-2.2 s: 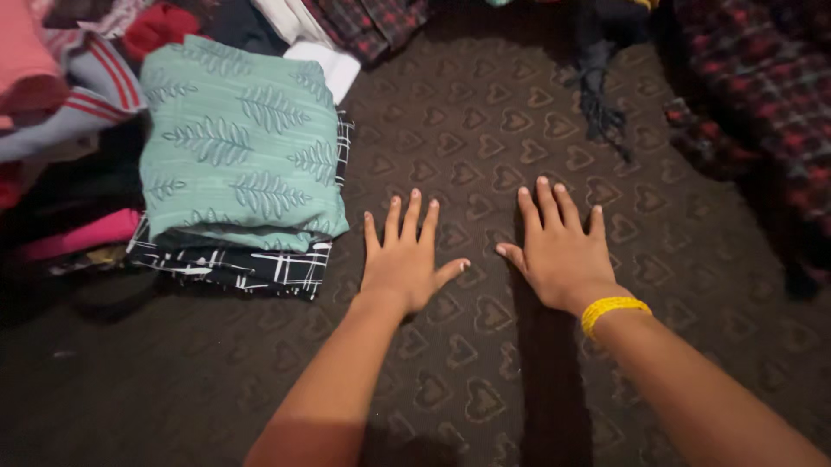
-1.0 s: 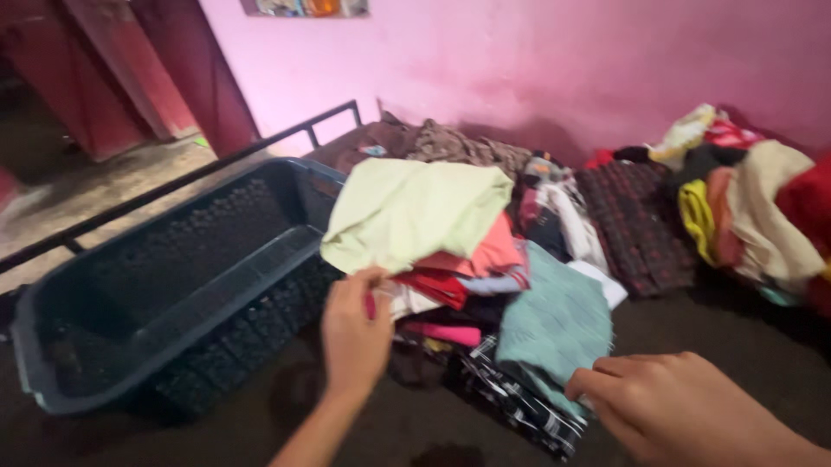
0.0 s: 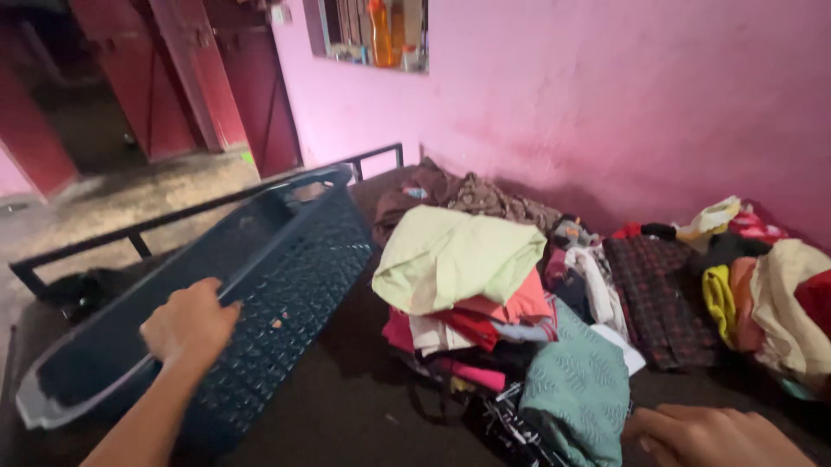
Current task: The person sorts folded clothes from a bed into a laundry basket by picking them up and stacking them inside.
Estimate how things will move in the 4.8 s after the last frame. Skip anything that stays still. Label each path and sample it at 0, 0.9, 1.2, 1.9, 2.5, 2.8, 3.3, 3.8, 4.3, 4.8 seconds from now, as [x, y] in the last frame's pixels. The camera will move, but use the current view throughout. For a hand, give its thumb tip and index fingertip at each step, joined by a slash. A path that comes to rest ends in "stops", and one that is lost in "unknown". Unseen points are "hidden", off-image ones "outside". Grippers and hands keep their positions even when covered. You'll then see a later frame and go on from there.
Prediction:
dark teal laundry basket: [214, 301] [604, 64] outside outside outside outside outside stops
teal leaf-print garment: [578, 389] [578, 389] [578, 389] [578, 389] [578, 389] [578, 389] [578, 389] [580, 370] [593, 375] [731, 332]
left hand: [236, 305]/[215, 284] [541, 159]/[542, 128] [824, 270]/outside outside outside outside [564, 384]/[539, 349] [551, 380]/[546, 362] [582, 352]/[562, 333] [723, 303]/[696, 281]
right hand: [644, 450]/[637, 440] outside outside outside outside outside outside/[699, 466] outside/[694, 462] outside/[684, 459] [794, 463]/[735, 455]

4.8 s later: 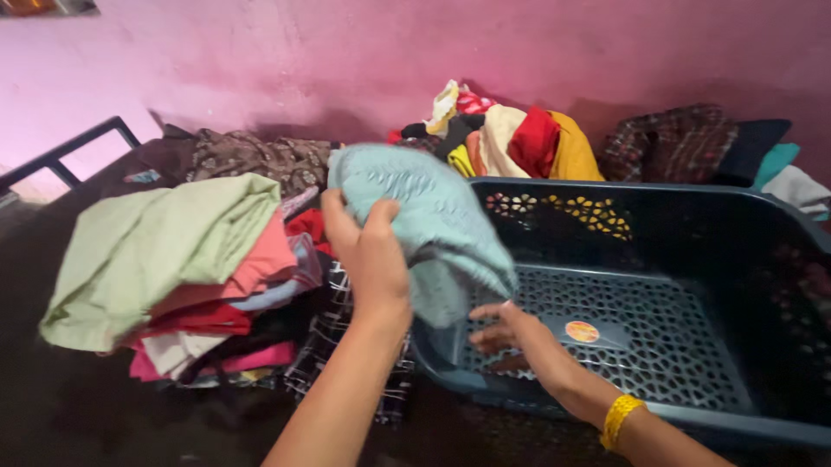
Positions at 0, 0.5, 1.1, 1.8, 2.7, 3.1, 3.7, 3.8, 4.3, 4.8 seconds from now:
teal leaf-print garment: [422, 223] [562, 287] [521, 313] [508, 300] stops
black garment with white line pattern: [340, 344] [340, 344] [340, 344] [340, 344] [340, 344] [340, 344] [358, 328] [355, 330] [358, 330] [380, 262]
left hand: [390, 204]/[369, 191] [513, 258]/[495, 254] [470, 306]/[452, 284] [452, 301]/[441, 266] [393, 311]/[379, 293] [339, 352]/[288, 344] [341, 342]/[327, 364] [333, 346]/[315, 368] [327, 341]/[309, 344] [360, 226]/[323, 196]
right hand: [506, 302]/[480, 314] [642, 264]/[578, 278] [555, 325]/[541, 283] [541, 323]/[546, 297] [448, 383]/[442, 299] [444, 385]/[443, 318] [445, 388]/[444, 325] [448, 387]/[447, 327] [450, 389]/[450, 329] [451, 334]/[453, 322]

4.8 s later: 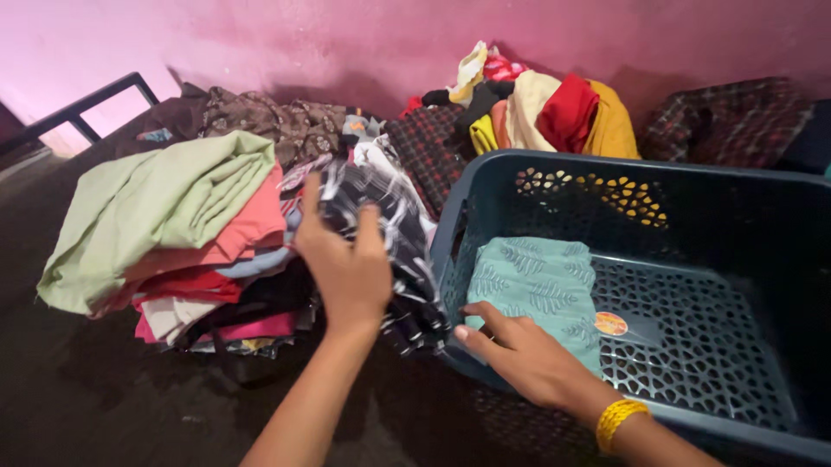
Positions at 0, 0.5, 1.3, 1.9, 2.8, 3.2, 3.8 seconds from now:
black garment with white line pattern: [383, 253] [549, 257] [537, 300] [498, 294] stops
pale green garment: [156, 211] [156, 211] [156, 211] [156, 211] [143, 213] [135, 181] [391, 170]
left hand: [367, 208]/[327, 171] [495, 202]/[488, 179] [466, 319]/[450, 268] [446, 301]/[452, 273] [197, 243]/[154, 194] [101, 184]/[93, 156] [312, 114]/[318, 58]
right hand: [463, 332]/[466, 316] [631, 268]/[583, 259] [580, 329]/[600, 306] [460, 348]/[473, 322] [464, 360]/[475, 333] [433, 321]/[434, 301] [463, 131]/[398, 169]

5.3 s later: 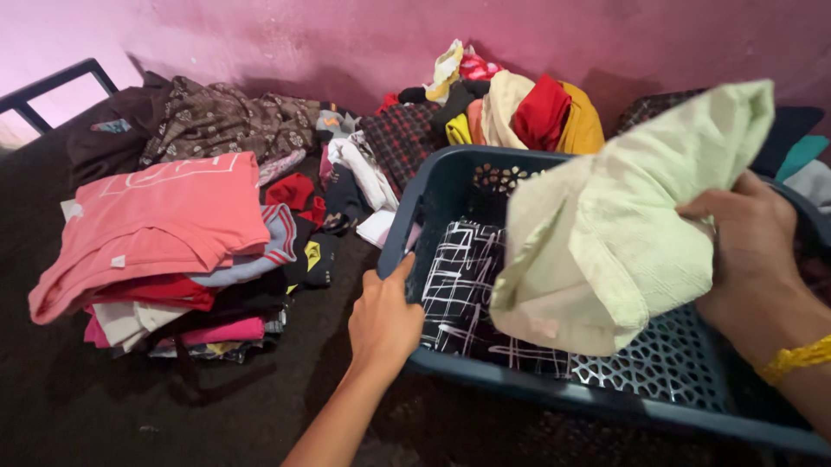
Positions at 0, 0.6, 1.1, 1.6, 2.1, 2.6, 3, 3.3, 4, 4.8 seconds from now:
pale green garment: [617, 233] [509, 251] [499, 265] [501, 263] [555, 287] stops
coral pink printed T-shirt: [158, 227] [158, 227] [158, 227] [158, 227] [158, 227] [158, 227] [165, 220] [144, 190] [461, 160] [511, 228]
left hand: [404, 309]/[407, 256] [404, 294]/[405, 263] [399, 299]/[410, 251] [402, 300]/[409, 252] [404, 279]/[402, 255] [248, 261]/[212, 203] [224, 241]/[216, 210] [147, 190]/[123, 174] [406, 87]/[399, 64] [433, 243]/[455, 227]
right hand: [681, 204]/[677, 156] [589, 258]/[589, 228] [553, 297]/[578, 286] [577, 295]/[587, 269] [527, 280]/[533, 243] [442, 285]/[448, 245] [466, 269]/[473, 240] [477, 268]/[483, 244] [586, 220]/[601, 182] [578, 284]/[577, 274]

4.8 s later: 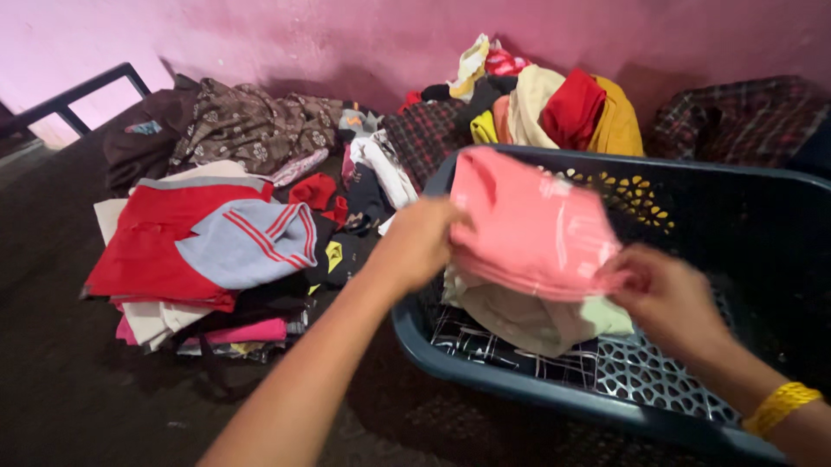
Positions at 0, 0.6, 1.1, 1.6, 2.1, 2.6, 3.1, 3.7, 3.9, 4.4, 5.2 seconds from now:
coral pink printed T-shirt: [532, 227] [518, 284] [437, 266] stops
red and grey collared shirt: [201, 243] [201, 243] [201, 243] [201, 243] [203, 186] [464, 193] [536, 210] [505, 274] [510, 272] [492, 273] [492, 273]
cream folded garment: [158, 319] [158, 319] [158, 319] [158, 319] [158, 319] [158, 319] [158, 319] [158, 319] [158, 319] [158, 319] [182, 232]
left hand: [448, 243]/[472, 226] [437, 312]/[439, 317] [310, 275]/[311, 232] [217, 291]/[216, 247] [180, 180]/[183, 132] [392, 136]/[387, 98] [491, 164]/[500, 116] [427, 310]/[444, 317] [429, 307]/[445, 315] [404, 282]/[423, 264] [213, 284]/[194, 241]
right hand: [606, 289]/[605, 278] [562, 365]/[560, 353] [474, 319]/[472, 299] [469, 308]/[472, 297] [499, 296]/[501, 289] [605, 228]/[595, 192] [618, 210]/[628, 198] [568, 335]/[563, 288] [532, 349]/[512, 291] [528, 337]/[502, 294] [434, 301]/[430, 272]

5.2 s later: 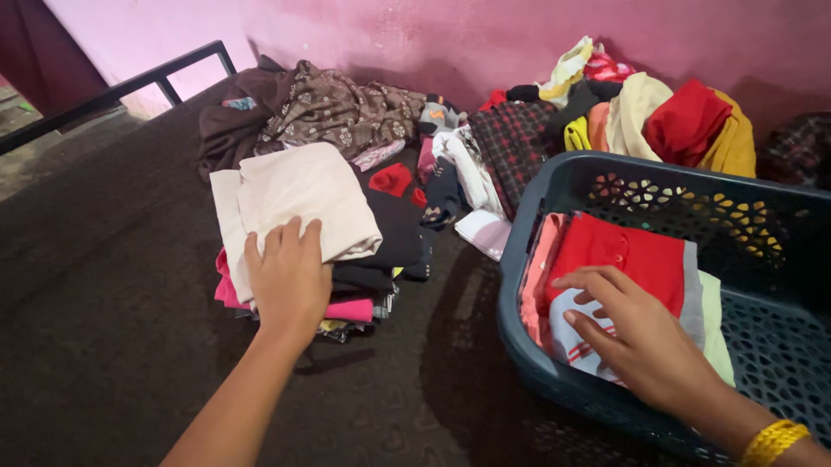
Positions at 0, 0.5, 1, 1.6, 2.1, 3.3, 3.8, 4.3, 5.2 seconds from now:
cream folded garment: [293, 211] [284, 193] [475, 185] [678, 300] [724, 264] [627, 302] [625, 291] stops
black garment with yellow logo: [390, 236] [390, 236] [390, 236] [390, 236] [390, 236] [390, 236] [390, 236] [390, 236] [522, 167]
left hand: [324, 265]/[314, 222] [219, 184]/[224, 156] [404, 118]/[402, 80] [570, 209]/[590, 218] [632, 163]/[621, 156] [548, 337]/[541, 322] [523, 296]/[533, 272] [362, 277]/[373, 241] [459, 124]/[451, 103]
right hand: [562, 314]/[554, 284] [594, 310]/[584, 282] [643, 298]/[653, 260] [762, 300]/[746, 304] [792, 309]/[764, 310] [666, 391]/[664, 389] [664, 369]/[660, 354] [572, 352]/[565, 347] [624, 333]/[629, 290]

